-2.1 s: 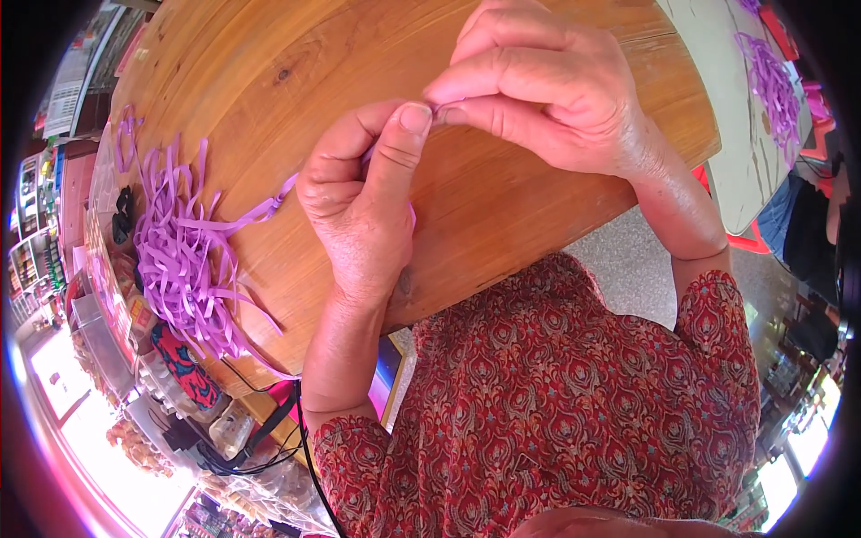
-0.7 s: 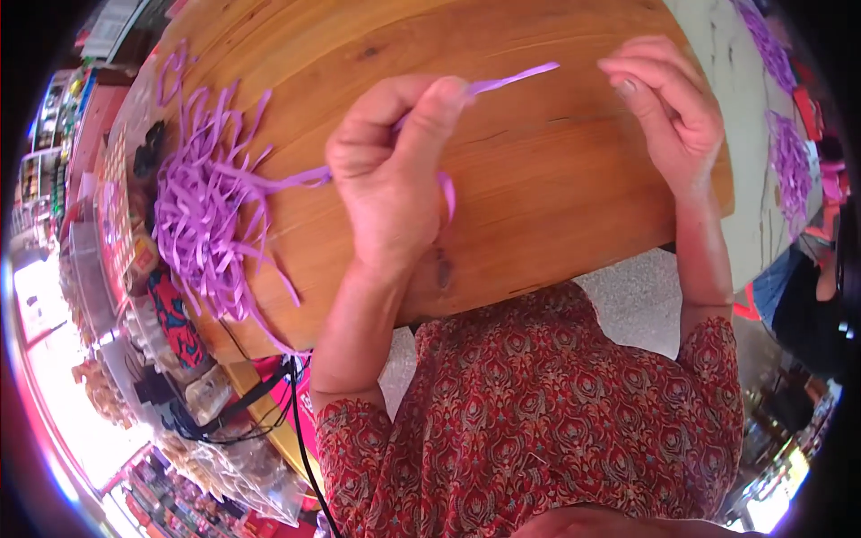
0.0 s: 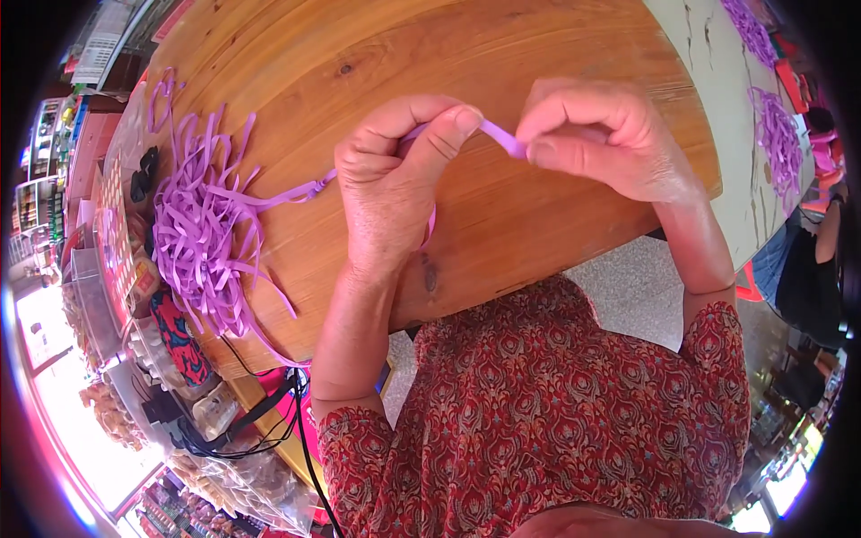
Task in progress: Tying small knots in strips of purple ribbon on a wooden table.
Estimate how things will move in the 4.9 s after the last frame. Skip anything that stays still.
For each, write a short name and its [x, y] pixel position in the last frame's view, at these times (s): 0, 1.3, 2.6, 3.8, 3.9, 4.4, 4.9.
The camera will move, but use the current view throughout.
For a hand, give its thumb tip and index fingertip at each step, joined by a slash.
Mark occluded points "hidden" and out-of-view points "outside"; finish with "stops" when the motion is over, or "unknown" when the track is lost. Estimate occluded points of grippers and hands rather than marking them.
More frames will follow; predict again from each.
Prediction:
purple ribbon strip with clasp: [414, 133] [438, 139] [440, 198] [466, 185] [471, 182] [464, 188] [464, 188]
left hand: [467, 121]/[465, 111] [474, 119]/[473, 114] [467, 110]/[466, 106] [441, 110]/[443, 94] [441, 108]/[444, 92] [448, 110]/[451, 98] [468, 122]/[465, 95]
right hand: [536, 150]/[526, 139] [501, 124]/[476, 99] [507, 110]/[485, 83] [482, 95]/[478, 94] [493, 109]/[486, 97] [499, 95]/[498, 102] [509, 107]/[516, 102]

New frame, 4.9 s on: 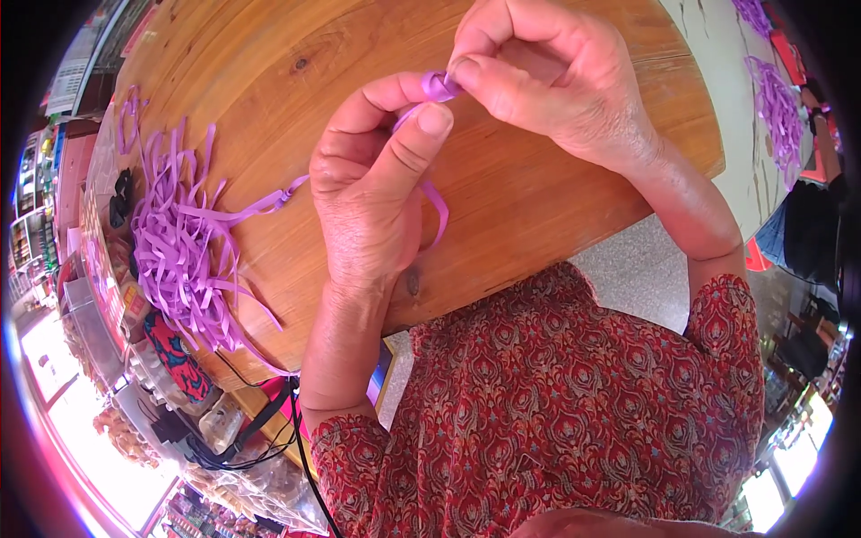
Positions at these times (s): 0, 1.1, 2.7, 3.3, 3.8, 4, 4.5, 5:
purple ribbon strip with clasp: [432, 192] [428, 207] [400, 141] [381, 207] [332, 246] [362, 253] [389, 137] [399, 133]
left hand: [430, 113]/[425, 80] [429, 109]/[441, 105] [450, 111]/[448, 102] [285, 206]/[274, 191] [347, 255]/[339, 239] [367, 261]/[348, 245] [226, 284]/[221, 284] [189, 320]/[193, 314]
right hand: [478, 91]/[484, 84] [476, 81]/[436, 55] [503, 81]/[492, 64] [402, 130]/[327, 99] [364, 238]/[316, 239] [398, 235]/[363, 247] [691, 37]/[689, 25] [748, 38]/[743, 26]

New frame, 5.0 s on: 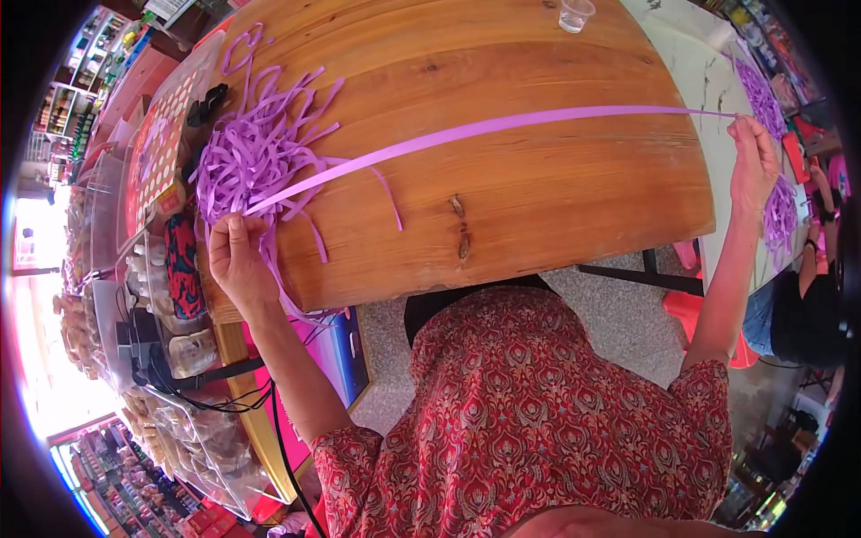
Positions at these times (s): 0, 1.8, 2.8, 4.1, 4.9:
purple ribbon strip with clasp: [504, 122] [478, 236] [488, 193] [490, 192] [468, 197]
left hand: [234, 220]/[241, 216] [470, 244]/[491, 241] [462, 209]/[467, 201] [490, 215]/[478, 199] [493, 229]/[499, 218]
right hand: [741, 122]/[739, 113] [490, 261]/[462, 211] [503, 205]/[476, 159] [510, 224]/[482, 162] [514, 217]/[507, 189]

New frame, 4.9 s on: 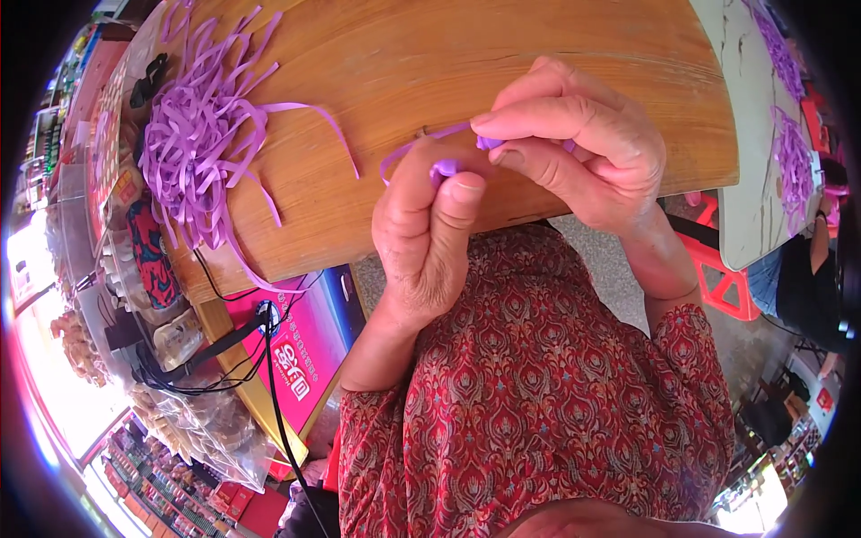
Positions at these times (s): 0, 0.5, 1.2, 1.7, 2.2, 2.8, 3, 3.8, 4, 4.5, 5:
purple ribbon strip with clasp: [430, 137] [453, 136] [478, 126] [479, 124] [484, 122] [491, 120] [495, 119] [512, 116] [512, 116] [516, 114] [540, 108]
left hand: [470, 177]/[479, 161] [500, 219]/[505, 208] [486, 187]/[479, 167] [484, 186]/[483, 165] [493, 183]/[486, 161] [501, 186]/[494, 169] [504, 188]/[497, 170] [531, 208]/[525, 193] [543, 209]/[532, 191] [563, 227]/[556, 200] [584, 265]/[580, 238]
right hand: [497, 162]/[485, 124] [506, 221]/[482, 177] [511, 186]/[500, 159] [526, 177]/[520, 137] [528, 181]/[530, 154] [528, 186]/[529, 163] [530, 188]/[533, 165] [557, 217]/[555, 178] [565, 208]/[560, 164] [576, 222]/[577, 187] [591, 250]/[604, 223]

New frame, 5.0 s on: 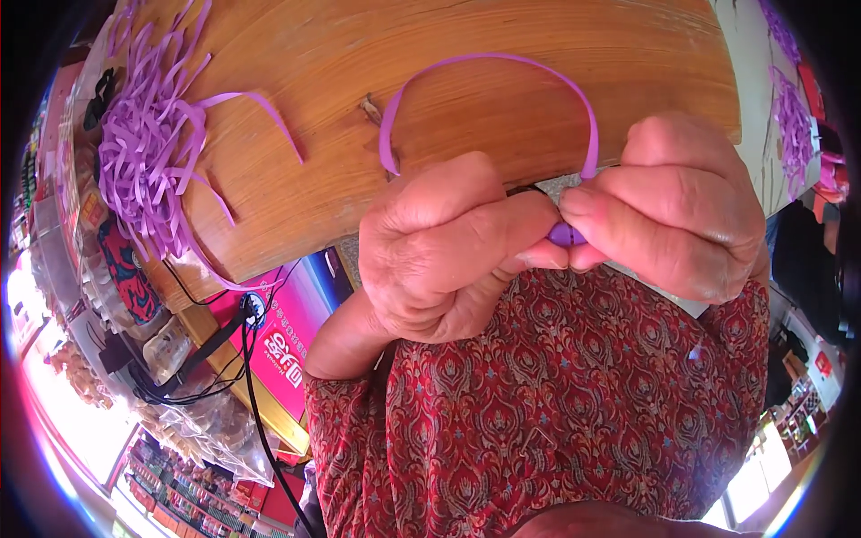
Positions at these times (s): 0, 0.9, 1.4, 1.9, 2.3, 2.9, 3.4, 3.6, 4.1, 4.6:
purple ribbon strip with clasp: [490, 56] [630, 96] [794, 122] hidden hidden hidden hidden hidden hidden hidden
purple ribbon strip with clasp: hidden hidden hidden hidden hidden hidden [97, 197] hidden hidden outside
left hand: [561, 250]/[554, 218] [345, 111]/[320, 73] [393, 95]/[381, 70] [392, 92]/[393, 85] [352, 113]/[346, 110] [140, 180]/[139, 186] [106, 188]/[109, 187] unknown
right hand: [570, 231]/[583, 203] [690, 112]/[696, 88] unknown

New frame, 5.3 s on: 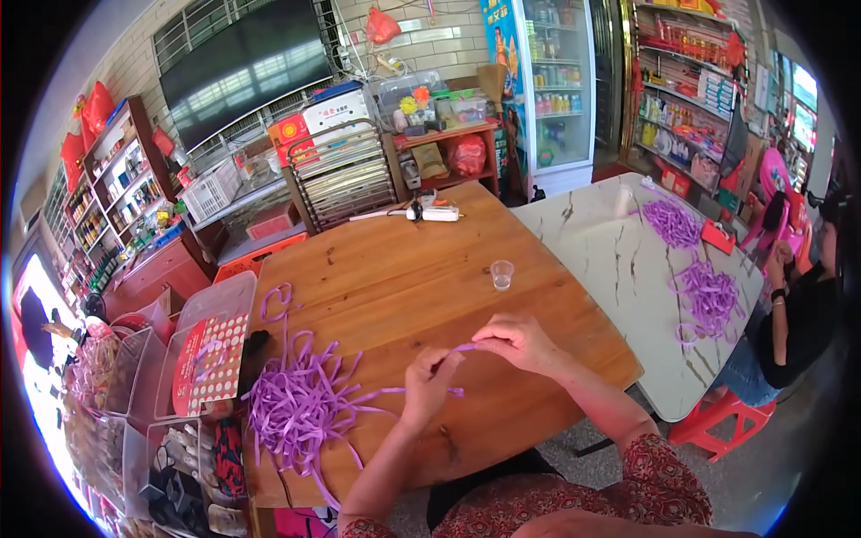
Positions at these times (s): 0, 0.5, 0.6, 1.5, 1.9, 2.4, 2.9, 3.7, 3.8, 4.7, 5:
purple ribbon strip with clasp: [461, 348] [440, 364] [434, 375] [426, 366] [421, 367] [438, 354] [430, 368] [443, 367] [443, 368] [428, 372] [431, 372]
left hand: [458, 357]/[459, 353] [443, 369]/[441, 357] [443, 374]/[442, 366] [432, 362]/[434, 363] [434, 362]/[435, 358] [434, 360]/[432, 356] [442, 363]/[440, 356] [444, 367]/[446, 366] stops
right hand: [483, 342]/[480, 335] [450, 360]/[445, 351] [450, 365]/[446, 356] [463, 363]/[447, 348] [465, 362]/[454, 356] [462, 350]/[448, 350] [455, 362]/[436, 352] [457, 366]/[445, 360] [458, 366]/[446, 360] [452, 364]/[448, 348] [454, 361]/[448, 353]

